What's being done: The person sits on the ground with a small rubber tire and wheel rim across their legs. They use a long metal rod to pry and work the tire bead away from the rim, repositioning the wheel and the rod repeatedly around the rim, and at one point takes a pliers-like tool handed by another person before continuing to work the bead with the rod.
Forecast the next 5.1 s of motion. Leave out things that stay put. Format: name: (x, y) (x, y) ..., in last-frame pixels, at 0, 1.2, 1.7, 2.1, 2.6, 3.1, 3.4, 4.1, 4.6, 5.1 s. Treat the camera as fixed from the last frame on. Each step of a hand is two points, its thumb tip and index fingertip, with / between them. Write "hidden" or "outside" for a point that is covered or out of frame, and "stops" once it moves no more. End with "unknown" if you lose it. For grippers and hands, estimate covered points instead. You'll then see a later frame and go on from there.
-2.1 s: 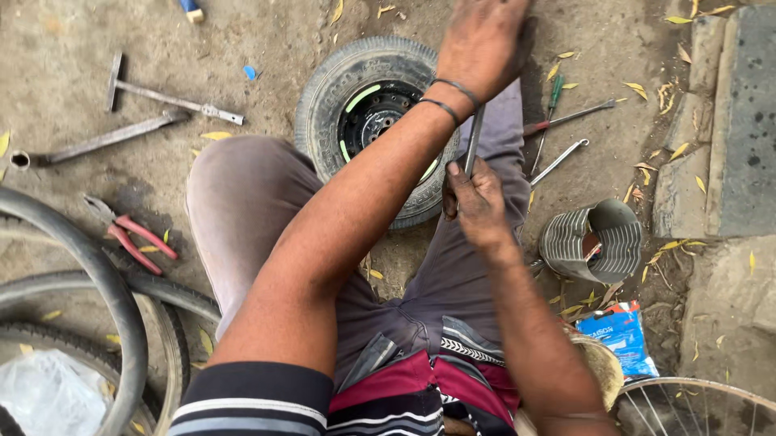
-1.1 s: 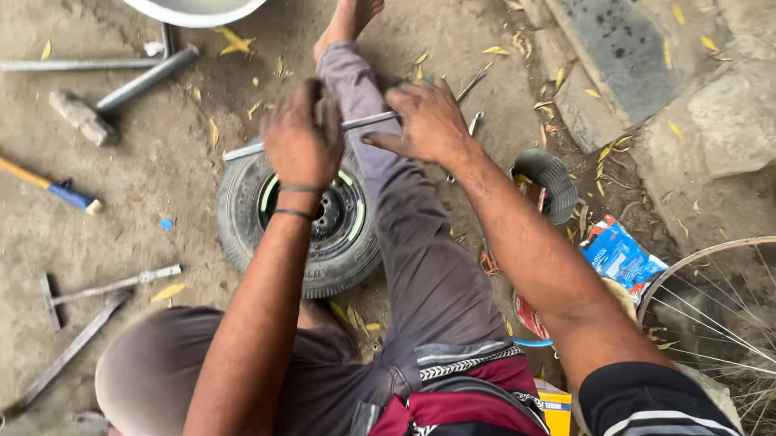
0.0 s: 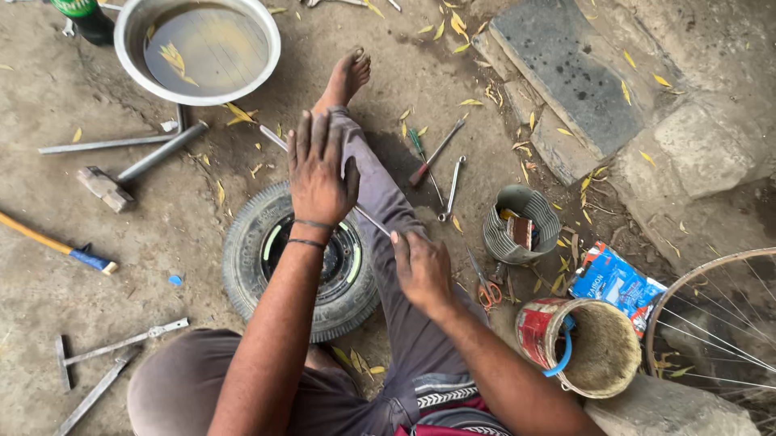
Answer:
long metal T-handle socket wrench: (338, 194) (361, 185) (344, 184) (358, 206) (365, 205) (332, 195) (334, 177) (317, 178) (292, 159) (302, 172)
left hand: (351, 160)/(325, 117) (350, 154)/(344, 124) (354, 149)/(349, 119) (360, 148)/(361, 119) (365, 149)/(357, 126) (272, 129)/(263, 140) (347, 167)/(330, 146) (353, 172)/(339, 164) (300, 171)/(285, 124) (331, 165)/(322, 165)
right hand: (398, 233)/(403, 248) (404, 171)/(416, 176) (389, 211)/(397, 216) (388, 222)/(381, 238) (393, 241)/(387, 255) (362, 223)/(361, 226) (346, 232)/(334, 236) (329, 312)/(334, 305) (326, 313)/(332, 306) (335, 273)/(337, 271)

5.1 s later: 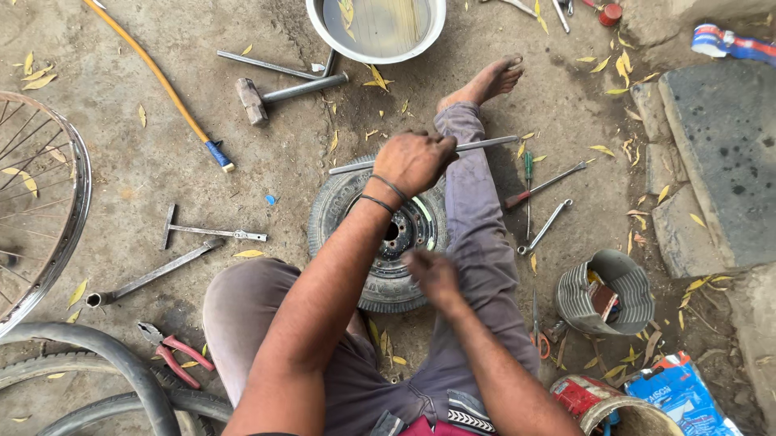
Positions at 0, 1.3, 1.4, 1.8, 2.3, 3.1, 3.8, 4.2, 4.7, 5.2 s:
long metal T-handle socket wrench: (424, 154) (448, 171) (432, 169) (416, 170) (416, 154) (433, 170) (417, 182) (410, 185) (403, 162) (412, 165)
left hand: (454, 158)/(445, 154) (452, 156)/(451, 145) (458, 159)/(452, 159) (454, 147)/(451, 125) (427, 127)/(431, 95) (448, 197)/(444, 171) (491, 139)/(515, 101) (371, 229)/(365, 197) (375, 69)/(366, 71) (395, 190)/(392, 162)
right hand: (407, 257)/(408, 256) (373, 259)/(373, 225) (455, 210)/(443, 201) (485, 139)/(479, 166) (405, 215)/(396, 227) (465, 91)/(470, 86) (362, 216)/(361, 226) (490, 148)/(488, 152) (453, 223)/(452, 252) (426, 192)/(421, 198)

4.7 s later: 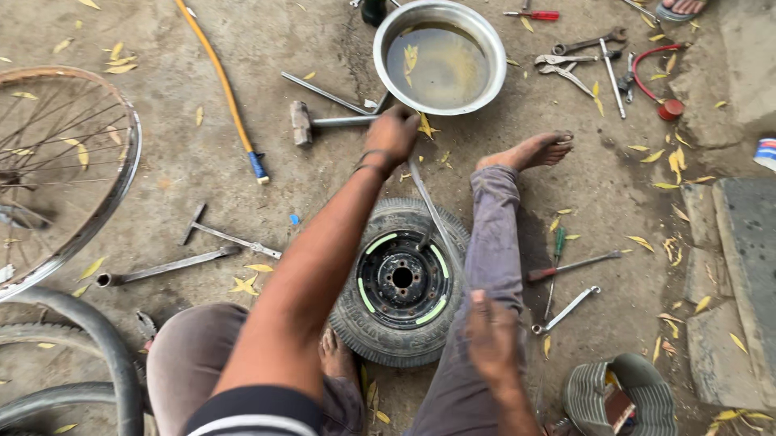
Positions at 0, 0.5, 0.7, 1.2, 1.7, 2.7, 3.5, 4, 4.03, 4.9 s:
long metal T-handle socket wrench: (433, 216) (443, 223) (440, 232) (454, 217) (445, 237) (434, 222) (422, 214) (425, 220) stops
left hand: (426, 123)/(417, 122) (420, 244)/(423, 215) (400, 244)/(384, 231) (463, 126)/(453, 120) (467, 259)/(446, 237) (393, 124)/(396, 127) (408, 129)/(409, 110) (409, 243)/(421, 234) (411, 242)/(422, 235) (426, 183)/(413, 152)
right hand: (472, 291)/(464, 320) (450, 252)/(444, 257) (550, 207)/(532, 209) (477, 290)/(474, 319) (421, 250)/(413, 268) (454, 259)/(461, 274) (437, 273)/(440, 265) (440, 264)/(442, 240) (437, 261)/(439, 237) (433, 269)/(426, 290)

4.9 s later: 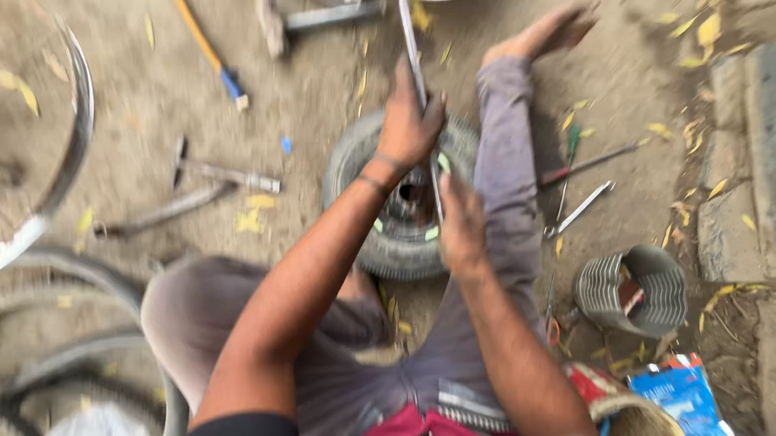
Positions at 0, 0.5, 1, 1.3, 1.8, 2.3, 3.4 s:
long metal T-handle socket wrench: (428, 127) (447, 107) (401, 93) (381, 113) (398, 107) (427, 132) (408, 82)
left hand: (432, 81)/(412, 42) (472, 100)/(470, 71) (425, 101)/(436, 83) (400, 73)/(361, 31) (431, 86)/(443, 51) (433, 85)/(430, 3) (464, 95)/(449, 82)
right hand: (445, 181)/(438, 205) (391, 227)/(398, 229) (389, 229)/(394, 231) (388, 229)/(393, 232) (391, 226)/(396, 232) (398, 224)/(400, 229) (410, 211)/(409, 216)

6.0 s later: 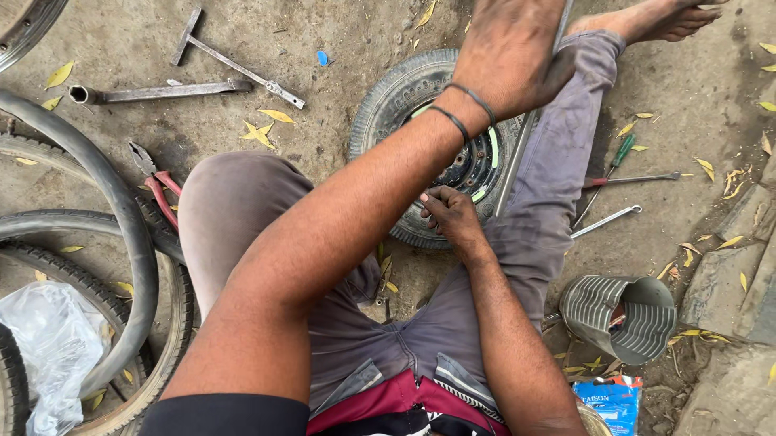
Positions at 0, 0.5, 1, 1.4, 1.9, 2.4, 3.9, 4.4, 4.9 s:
long metal T-handle socket wrench: (537, 103) (516, 100) (531, 61) (539, 108) (519, 67) (518, 64) (505, 77) (503, 89) (500, 101)
left hand: (563, 61)/outside (587, 90)/(593, 33) (566, 90)/(605, 37) (554, 94)/outside (591, 97)/(566, 71) (563, 59)/(576, 29) outside unknown
right hand: (421, 192)/(417, 196) (423, 189)/(419, 193) (423, 192)/(419, 196) (424, 189)/(420, 194) (421, 191)/(418, 195) outside/(645, 18) outside unknown

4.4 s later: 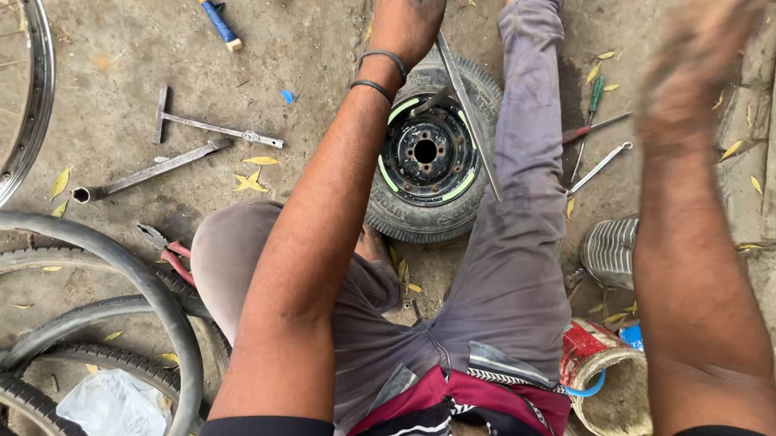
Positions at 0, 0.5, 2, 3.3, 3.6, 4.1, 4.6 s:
long metal T-handle socket wrench: (462, 71) (463, 82) (413, 93) (417, 107) (422, 138) (429, 114) (428, 110)

